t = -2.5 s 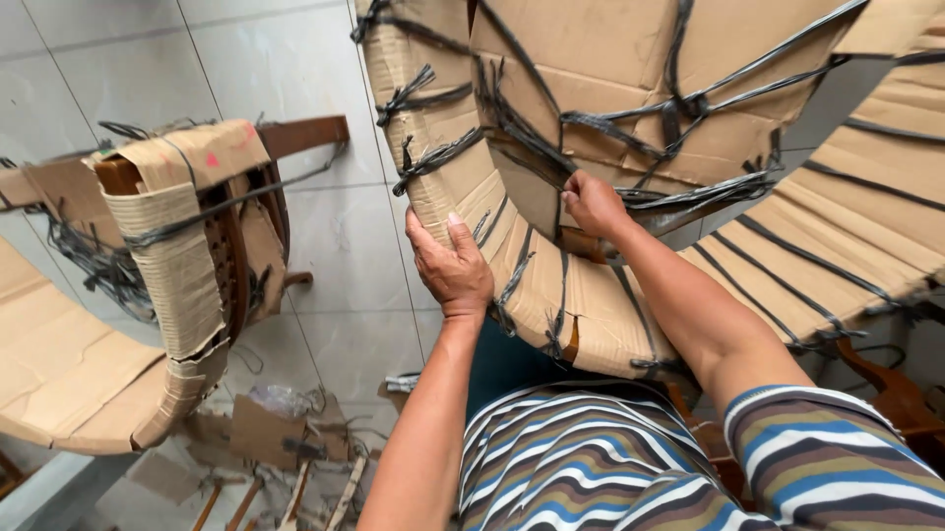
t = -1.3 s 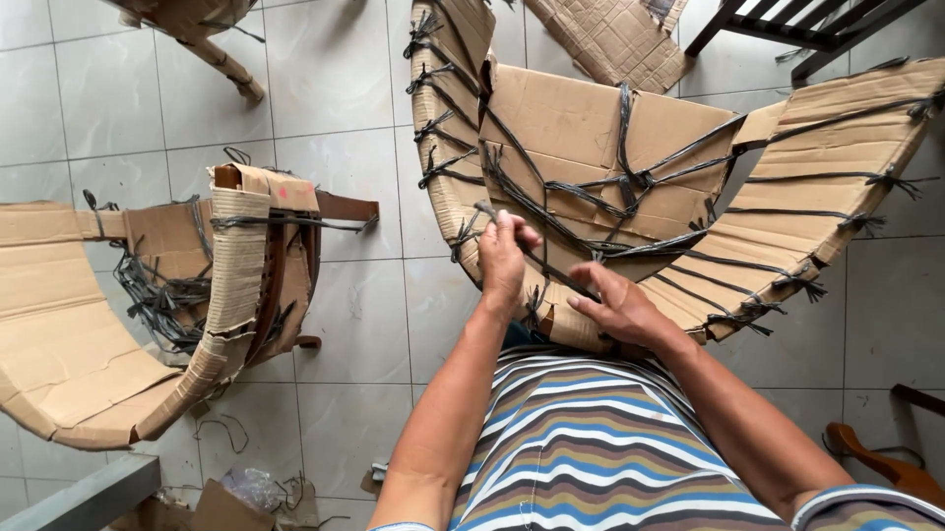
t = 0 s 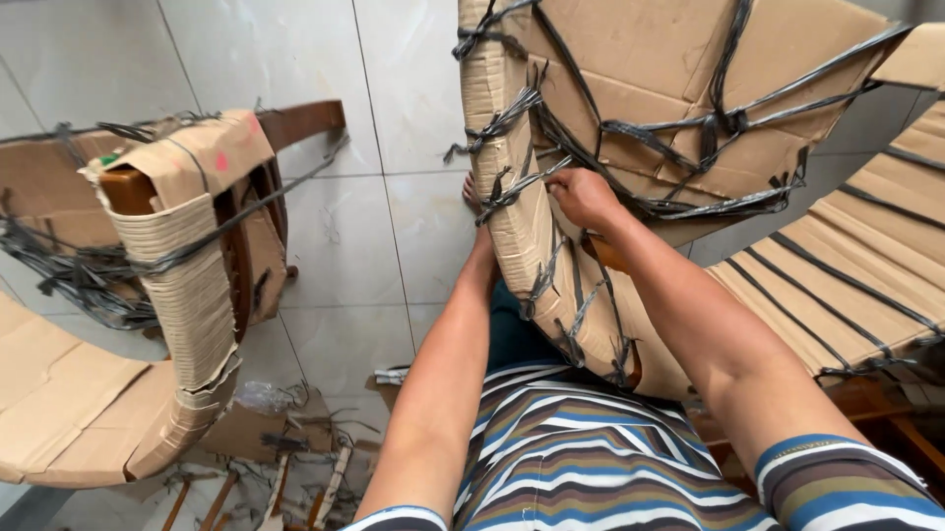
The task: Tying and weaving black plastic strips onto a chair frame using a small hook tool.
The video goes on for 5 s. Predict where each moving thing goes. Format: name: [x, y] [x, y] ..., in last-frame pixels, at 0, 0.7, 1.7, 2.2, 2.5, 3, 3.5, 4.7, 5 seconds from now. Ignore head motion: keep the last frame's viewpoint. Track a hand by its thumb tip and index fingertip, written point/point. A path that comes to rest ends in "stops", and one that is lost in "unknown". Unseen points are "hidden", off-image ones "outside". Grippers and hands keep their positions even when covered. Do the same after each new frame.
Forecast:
black plastic strip: [540, 177] [445, 219] [530, 258] [526, 246] [519, 249] [499, 250] [493, 259] [537, 271] [495, 272]
left hand: [475, 206]/[486, 209] [403, 219]/[415, 215] [539, 253]/[545, 256] [512, 248]/[510, 260] [501, 236]/[504, 243] [486, 220]/[486, 234] [459, 255]/[460, 233] [510, 251]/[514, 240] [517, 252]/[516, 246]
right hand: [552, 186]/[546, 182] [590, 201]/[593, 210] [539, 261]/[551, 254] [542, 244]/[529, 235] [523, 267]/[511, 232] [503, 268]/[499, 261] [505, 257]/[505, 251] [578, 299]/[574, 298] [532, 295]/[502, 280]

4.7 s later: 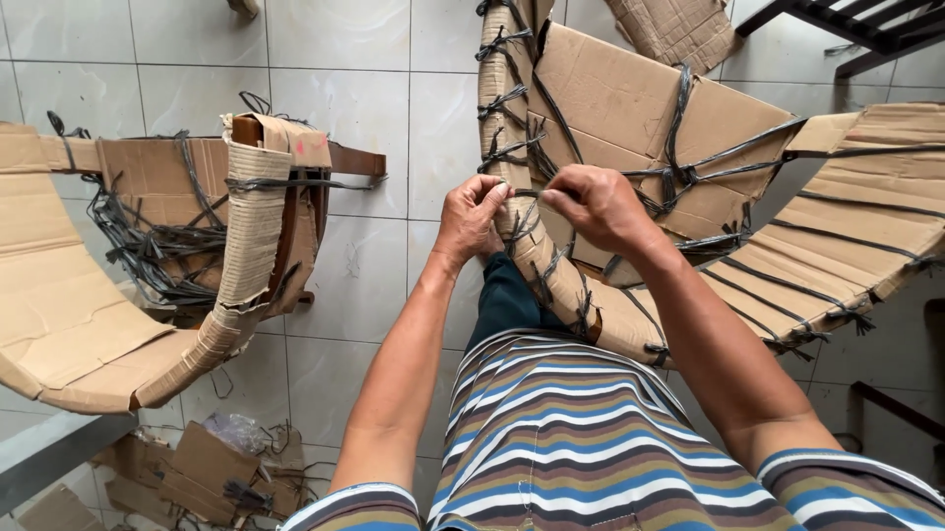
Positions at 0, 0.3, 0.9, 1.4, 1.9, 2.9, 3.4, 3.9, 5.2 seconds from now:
black plastic strip: [524, 192] [494, 181] [488, 184] [480, 178] [483, 177] [498, 191] [499, 194] [504, 191] [508, 191]
left hand: [506, 186]/[510, 183] [512, 189]/[512, 189] [507, 190]/[510, 189] [484, 185]/[478, 169] [492, 196]/[480, 173] [496, 197]/[494, 194] [499, 203]/[495, 200] [487, 205]/[481, 207] [515, 218]/[475, 200]
right hand: [550, 196]/[548, 200] [516, 162]/[497, 156] [508, 184]/[507, 184] [497, 193]/[504, 192] [503, 185]/[507, 179] [507, 194]/[506, 200] [503, 192]/[502, 196] [520, 182]/[526, 190] [612, 230]/[611, 226]

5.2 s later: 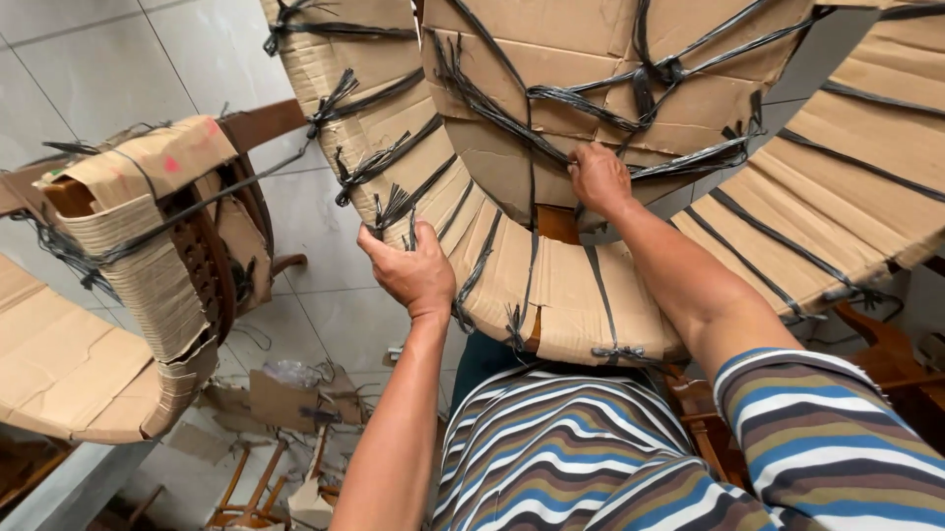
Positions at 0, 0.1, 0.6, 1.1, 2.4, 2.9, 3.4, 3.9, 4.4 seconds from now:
black plastic strip: hidden hidden [564, 157] [612, 183] [544, 330] [633, 305] [578, 338] [554, 395] [850, 186]
left hand: [418, 225]/[362, 218] [419, 223]/[363, 218] [419, 223]/[368, 220] [420, 219]/[370, 212] [513, 387]/[457, 277] [389, 359]/[389, 382] [481, 385]/[477, 392] [504, 400]/[505, 411] [504, 387]/[510, 380]
right hand: [571, 168]/[571, 160] [565, 163]/[574, 150] [564, 155]/[567, 153] [632, 136]/[620, 137] [544, 352]/[557, 354] outside [627, 333]/[636, 285] [601, 400]/[604, 403] outside

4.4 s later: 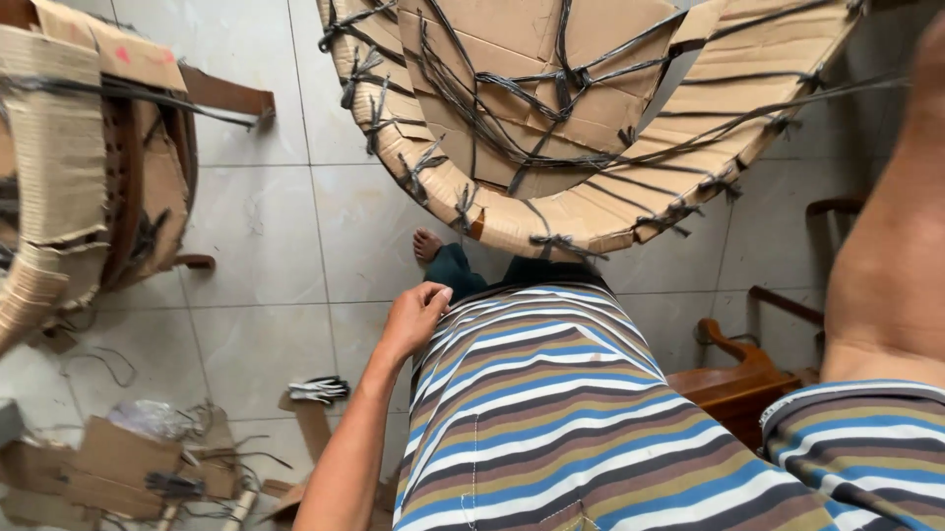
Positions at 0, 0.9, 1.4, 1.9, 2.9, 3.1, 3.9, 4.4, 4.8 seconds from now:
black plastic strip: [709, 133] [545, 193] [587, 167] [620, 218] [615, 250] [598, 258] [599, 225] [601, 233] [586, 243]
left hand: [447, 294]/[452, 296] [562, 248]/[565, 255] [565, 274]/[564, 283] [626, 267]/[633, 277] [608, 243]/[609, 242] [600, 248]/[606, 242] [590, 246]/[602, 242] [580, 239]/[596, 240] [570, 245]/[572, 243]
right hand: [821, 48]/[820, 52] [558, 189]/[560, 189] [590, 143]/[617, 149] [632, 205]/[639, 203] [603, 251]/[599, 252] [585, 231]/[593, 228] [598, 194]/[602, 192] [619, 222]/[589, 223] [608, 254]/[594, 238]

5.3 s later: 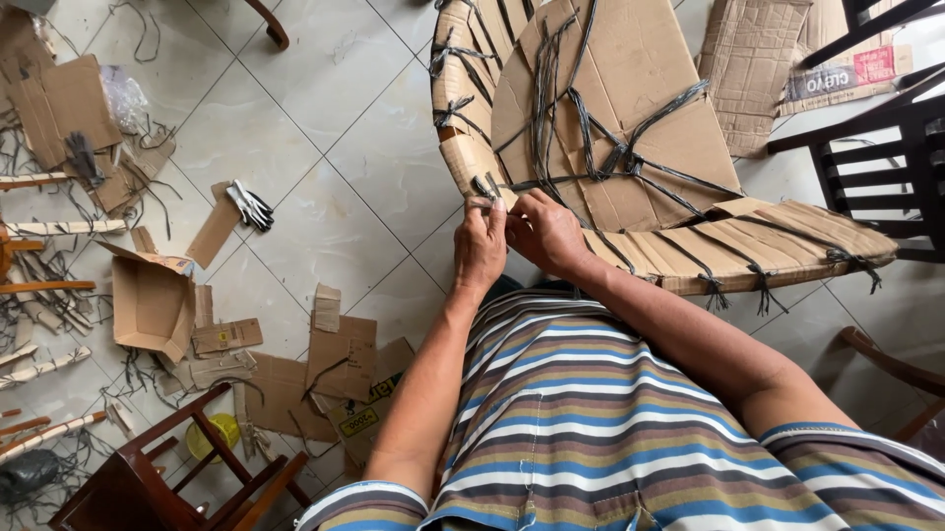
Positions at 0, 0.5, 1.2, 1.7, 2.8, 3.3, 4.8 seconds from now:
black plastic strip: [502, 211] [500, 224] [516, 238] [519, 238] [534, 217] [516, 224] [502, 206]
left hand: [496, 198]/[495, 207] [504, 234]/[491, 217] [514, 259]/[513, 240] [528, 247]/[516, 253] [513, 214]/[525, 223] [528, 225]/[525, 229] [501, 212]/[488, 196]
right hand: [505, 221]/[516, 219] [510, 237]/[519, 236] [522, 237]/[527, 238] [527, 233]/[532, 237] [556, 200]/[564, 203] [523, 195]/[513, 189] [518, 218]/[515, 213]

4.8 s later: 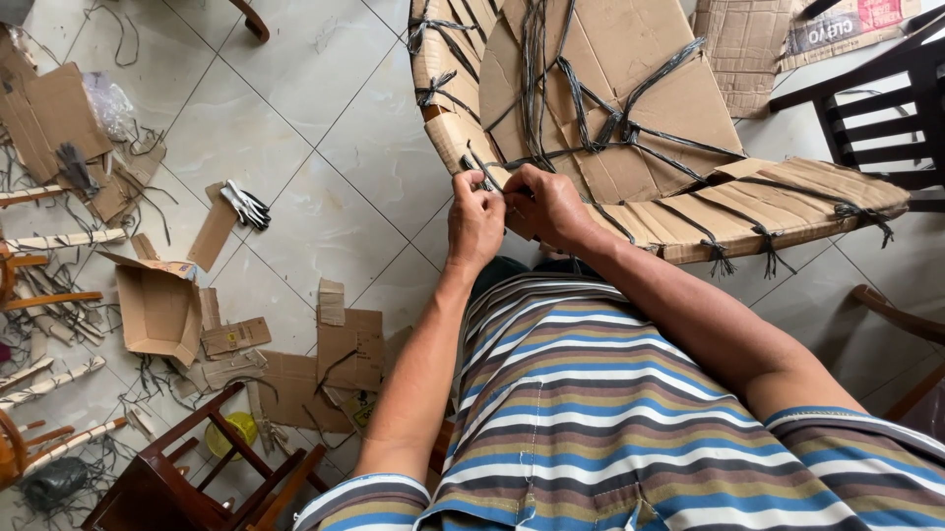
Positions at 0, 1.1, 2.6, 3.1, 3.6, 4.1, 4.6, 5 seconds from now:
black plastic strip: [495, 187] [509, 210] [552, 227] stops
bundle of black plastic strips: [532, 86] [532, 86] [532, 86] [538, 139] [567, 90] [647, 41] [645, 43] [616, 57]
left hand: [493, 193]/[479, 178] [512, 214]/[502, 205] [453, 145]/[419, 133] [453, 130]/[420, 125] [455, 134]/[420, 126] [458, 138]/[424, 127] [520, 130]/[518, 106] [546, 151]/[548, 166]
right hand: [511, 198]/[508, 193] [513, 207]/[512, 204] [595, 188]/[593, 192] [544, 184]/[562, 175] [576, 122]/[574, 120] [641, 54]/[635, 55] [686, 14]/[675, 13] [674, 17]/[663, 17]

